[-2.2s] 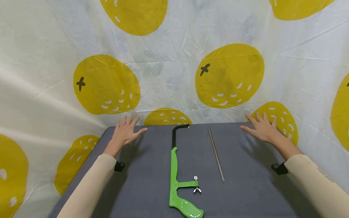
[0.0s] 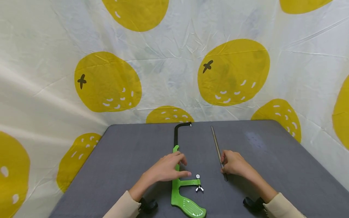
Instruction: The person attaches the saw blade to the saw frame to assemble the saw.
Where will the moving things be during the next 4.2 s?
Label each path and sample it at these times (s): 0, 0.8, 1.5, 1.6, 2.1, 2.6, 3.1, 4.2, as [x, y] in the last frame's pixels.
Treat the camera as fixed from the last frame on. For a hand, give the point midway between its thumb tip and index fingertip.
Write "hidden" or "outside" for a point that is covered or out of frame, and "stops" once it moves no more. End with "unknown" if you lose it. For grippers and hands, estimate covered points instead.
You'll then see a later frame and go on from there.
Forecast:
metal saw blade: [219, 153] [219, 152] [219, 152] [219, 152] [218, 151] [217, 149] [213, 144] [201, 148]
green hacksaw frame: [177, 168] [177, 168] [178, 161] stops
left hand: [192, 171] [196, 183] stops
right hand: [226, 169] [225, 169] [225, 169] [224, 169] [223, 168] [221, 162] [219, 159] [208, 159]

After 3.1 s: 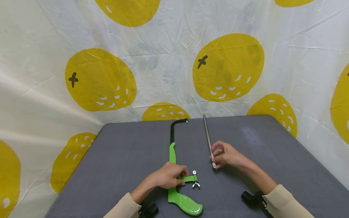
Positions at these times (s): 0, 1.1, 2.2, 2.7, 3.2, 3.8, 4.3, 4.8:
metal saw blade: [209, 141] [197, 145] [195, 145] [195, 145] [195, 146] [194, 146] [192, 146] [191, 146]
right hand: [215, 156] [205, 156] [203, 156] [203, 157] [203, 157] [202, 157] [200, 161] [197, 166]

